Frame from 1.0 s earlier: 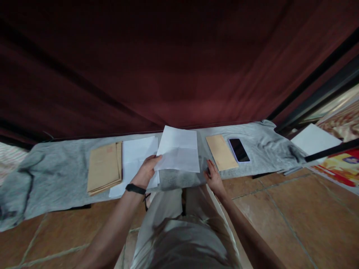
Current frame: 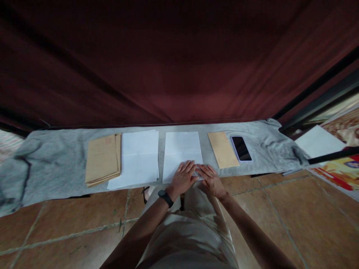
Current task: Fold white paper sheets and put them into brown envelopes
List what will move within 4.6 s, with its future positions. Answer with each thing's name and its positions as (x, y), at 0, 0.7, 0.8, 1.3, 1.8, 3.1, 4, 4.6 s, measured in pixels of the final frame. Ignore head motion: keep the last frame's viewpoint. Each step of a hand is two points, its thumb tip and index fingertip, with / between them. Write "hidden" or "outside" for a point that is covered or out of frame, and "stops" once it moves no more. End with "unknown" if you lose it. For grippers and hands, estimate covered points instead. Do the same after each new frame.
white paper sheet: (183, 155) (183, 155) (183, 155) (184, 155) (184, 152) (183, 149) (183, 145) (184, 152)
left hand: (197, 178)/(198, 167) (170, 178)/(175, 176) (171, 176)/(173, 176) (171, 173)/(174, 171) (170, 160)/(170, 161) (168, 154)/(167, 158) (168, 151)/(168, 154) (168, 158)/(168, 161)
right hand: (203, 180)/(195, 170) (205, 175)/(197, 170) (204, 174)/(198, 170) (202, 167)/(200, 167) (201, 159)/(201, 163) (200, 150)/(200, 155) (200, 149)/(200, 152) (202, 153)/(203, 157)

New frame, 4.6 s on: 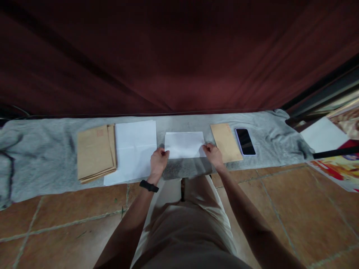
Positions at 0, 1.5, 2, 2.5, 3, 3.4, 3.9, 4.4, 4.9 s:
left hand: (167, 152)/(167, 155) (184, 154)/(182, 145) (182, 152)/(182, 141) (178, 151)/(173, 141) (183, 144)/(182, 134) (182, 143)/(179, 134) (176, 143)/(171, 135) (185, 158)/(184, 147) (178, 168)/(171, 155)
right hand: (203, 147)/(204, 150) (203, 147)/(205, 145) (181, 144)/(181, 138) (192, 146)/(195, 137) (189, 142)/(190, 134) (187, 142)/(189, 134) (196, 143)/(200, 134) (185, 151)/(186, 142) (199, 154)/(200, 145)

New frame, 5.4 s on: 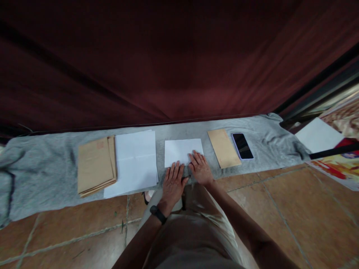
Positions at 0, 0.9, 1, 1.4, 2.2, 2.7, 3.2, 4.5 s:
left hand: (186, 178)/(183, 166) (184, 173)/(183, 161) (184, 173)/(183, 162) (183, 172)/(182, 162) (181, 174)/(181, 164) (189, 183)/(188, 172) (188, 185)/(191, 172) (176, 176)/(177, 165)
right hand: (191, 164)/(190, 154) (193, 142)/(191, 138) (194, 143)/(193, 142) (197, 145)/(195, 144) (199, 166)/(198, 162) (182, 167)/(176, 162) (179, 149)/(174, 143) (198, 175)/(195, 165)

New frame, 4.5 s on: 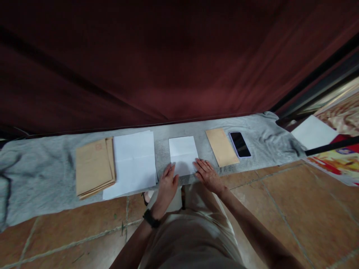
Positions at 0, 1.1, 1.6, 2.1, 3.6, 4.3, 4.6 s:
left hand: (175, 175)/(176, 165) (175, 175)/(179, 172) (172, 163)/(172, 166) (171, 159)/(170, 161) (170, 157)/(170, 159) stops
right hand: (197, 174)/(193, 164) (199, 171)/(195, 168) (197, 159)/(196, 162) (194, 154)/(196, 156) (195, 152)/(195, 154) stops

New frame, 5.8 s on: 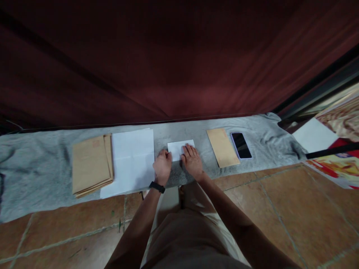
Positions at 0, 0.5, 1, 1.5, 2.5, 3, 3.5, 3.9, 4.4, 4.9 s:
white paper sheet: (181, 150) (182, 150) (181, 150) (181, 149) (183, 149) (190, 156) (184, 158) stops
left hand: (169, 154)/(169, 155) (185, 165)/(179, 153) (181, 167)/(180, 155) (178, 156)/(177, 146) (180, 154)/(177, 146) unknown
right hand: (183, 156)/(183, 147) (186, 156)/(186, 147) (186, 157)/(185, 148) (184, 157)/(184, 148) (195, 149)/(192, 148) (180, 167)/(177, 161) (187, 164)/(188, 154) (191, 164)/(189, 156) (195, 159)/(193, 151) (184, 179)/(182, 168)

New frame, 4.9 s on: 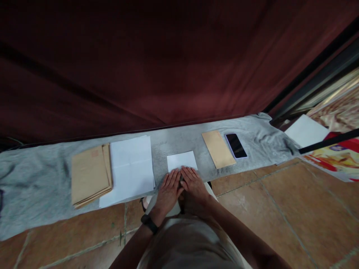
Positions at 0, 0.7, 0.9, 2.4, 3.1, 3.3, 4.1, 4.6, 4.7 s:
left hand: (181, 187)/(181, 174) (188, 186)/(186, 173) (190, 185)/(189, 173) (182, 187)/(179, 173) (193, 175)/(190, 164) (186, 171)/(184, 159) stops
right hand: (182, 182)/(180, 171) (193, 181)/(191, 169) (195, 181)/(192, 170) (192, 176)/(189, 167) (194, 177)/(191, 167) (194, 177)/(190, 167) (185, 168)/(183, 159) (193, 165)/(191, 157) (195, 165)/(193, 156)

